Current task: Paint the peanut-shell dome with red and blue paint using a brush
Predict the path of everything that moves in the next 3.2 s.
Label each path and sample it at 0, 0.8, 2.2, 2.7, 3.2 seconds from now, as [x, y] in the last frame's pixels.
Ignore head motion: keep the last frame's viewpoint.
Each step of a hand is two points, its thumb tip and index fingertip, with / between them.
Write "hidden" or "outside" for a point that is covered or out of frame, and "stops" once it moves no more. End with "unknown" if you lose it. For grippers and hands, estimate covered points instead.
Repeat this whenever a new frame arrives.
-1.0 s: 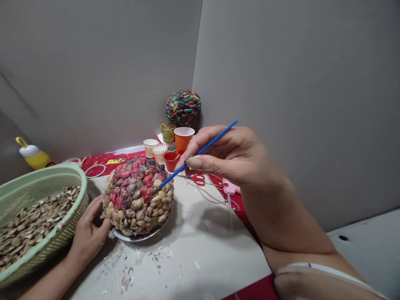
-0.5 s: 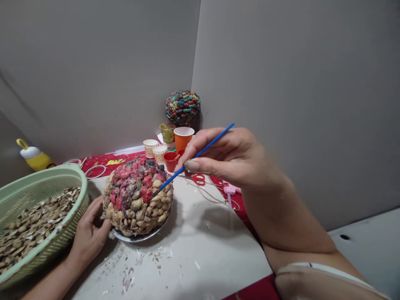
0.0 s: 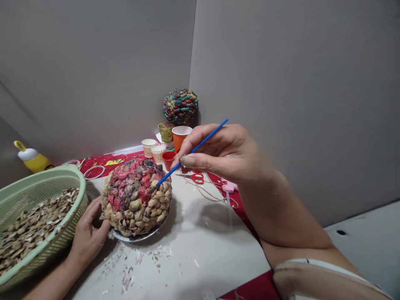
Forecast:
blue paintbrush: [189, 155] [190, 152] [200, 146] [218, 123] [183, 137]
right hand: [179, 163]/[184, 161] [181, 157]/[186, 153] [185, 154]/[190, 155] [200, 128]/[209, 130] [181, 138]/[181, 139]

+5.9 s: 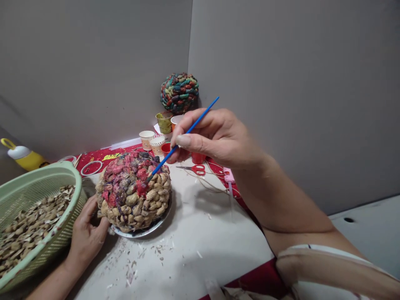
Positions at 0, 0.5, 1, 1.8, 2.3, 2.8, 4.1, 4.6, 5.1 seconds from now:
blue paintbrush: [182, 140] [204, 122] [193, 132] [204, 119] [189, 126] [195, 122] [193, 120] [204, 118] [212, 119]
right hand: [168, 141]/[175, 143] [195, 120]/[196, 123] [189, 130]/[187, 134] [199, 118]/[197, 123] [184, 124]/[186, 132] [190, 118]/[191, 126] [185, 117]/[186, 125] [192, 121]/[195, 130] [196, 127]/[203, 134]

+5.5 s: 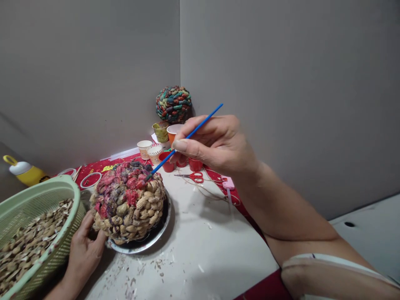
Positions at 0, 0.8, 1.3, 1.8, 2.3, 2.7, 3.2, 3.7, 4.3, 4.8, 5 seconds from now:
blue paintbrush: [184, 142] [212, 121] [223, 131] [201, 151] [211, 137] [202, 135] [186, 144] [188, 139] [187, 143] [186, 146] [191, 145]
right hand: [173, 147]/[179, 151] [190, 126]/[198, 134] [192, 140]/[196, 148] [178, 162]/[182, 169] [184, 149]/[185, 155] [187, 145]/[195, 143] [173, 148]/[179, 149] [173, 147]/[178, 149] [173, 150]/[176, 155] [173, 154]/[174, 160] [174, 155]/[181, 160]

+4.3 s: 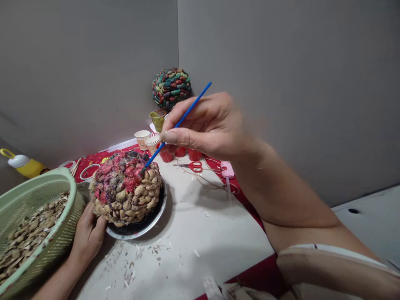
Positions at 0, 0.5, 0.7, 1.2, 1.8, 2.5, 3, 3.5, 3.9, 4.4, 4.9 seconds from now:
blue paintbrush: [176, 127] [174, 131] [180, 130] [172, 134] [173, 129] [180, 114] [172, 122] [173, 125] [214, 84] [267, 35] [269, 44]
left hand: [107, 209]/[111, 199] [107, 210]/[111, 198] [107, 210]/[110, 197] [107, 209]/[111, 201] [106, 210]/[110, 209] [107, 210]/[111, 198] [107, 210]/[110, 197] [106, 210]/[110, 196] [106, 212]/[110, 197] [93, 236]/[64, 214] unknown
right hand: [159, 136]/[166, 142] [159, 140]/[163, 148] [161, 142]/[170, 148] [159, 141]/[164, 143] [164, 136]/[167, 134] [171, 118]/[175, 117] [164, 126]/[166, 126] [165, 130]/[169, 131] [201, 84]/[202, 90] [235, 40]/[232, 47] [219, 52]/[203, 59]

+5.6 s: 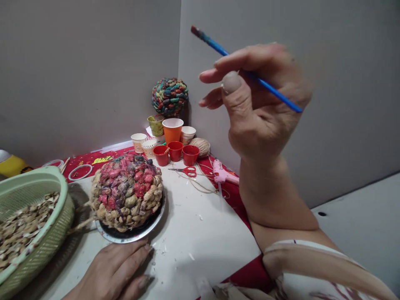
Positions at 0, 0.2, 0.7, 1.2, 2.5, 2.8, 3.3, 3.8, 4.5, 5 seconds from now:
blue paintbrush: [246, 69] [233, 58] [204, 135] [197, 140] [195, 231] [186, 240] [235, 227] [215, 242] [177, 256] [181, 255]
red cup of blue paint: [191, 155] [191, 155] [191, 155] [190, 155] outside outside [141, 266] [148, 272] [150, 279] [149, 273]
left hand: [139, 274]/[148, 251] [138, 273]/[148, 247] [136, 270]/[142, 241] [137, 272]/[143, 242] [198, 291]/[177, 221] [190, 296]/[176, 238] [156, 278]/[149, 240] [162, 284]/[156, 242] [165, 298]/[159, 247] [168, 289]/[155, 242]
right hand: [227, 77]/[217, 78] [199, 86]/[209, 64] [189, 158]/[193, 133] [186, 159]/[188, 136] outside/[170, 251] outside/[161, 259] [242, 227]/[201, 212] [219, 243]/[196, 257] [167, 278]/[169, 274] [163, 273]/[166, 269]

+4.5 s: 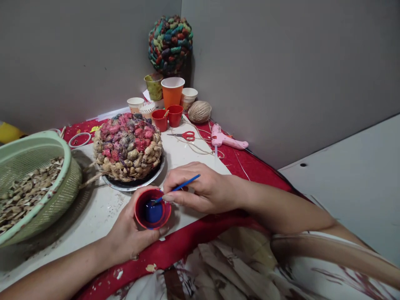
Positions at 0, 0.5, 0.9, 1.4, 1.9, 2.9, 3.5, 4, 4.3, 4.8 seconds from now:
blue paintbrush: [174, 189] [177, 189] [177, 177] [171, 174] [173, 162] [187, 140] [189, 140] [195, 136] [196, 131] [188, 171]
red cup of blue paint: [152, 210] [151, 208] [148, 206] [144, 207] [144, 201] [138, 197] [141, 198] [141, 198] [141, 198] [148, 202]
left hand: [165, 222]/[159, 191] [167, 217]/[156, 189] [161, 224]/[152, 187] [157, 220]/[147, 185] [156, 214]/[147, 182] [149, 204]/[135, 181] [148, 206]/[136, 183] [148, 206]/[137, 182] [148, 206]/[136, 183] [155, 211]/[145, 184]
right hand: [166, 202]/[168, 201] [163, 200]/[165, 199] [166, 183]/[171, 187] [164, 173]/[174, 167] [174, 145]/[176, 154] [189, 128]/[188, 138] [191, 129]/[190, 138] [194, 125]/[194, 137] [199, 121]/[197, 132] [178, 174]/[183, 180]

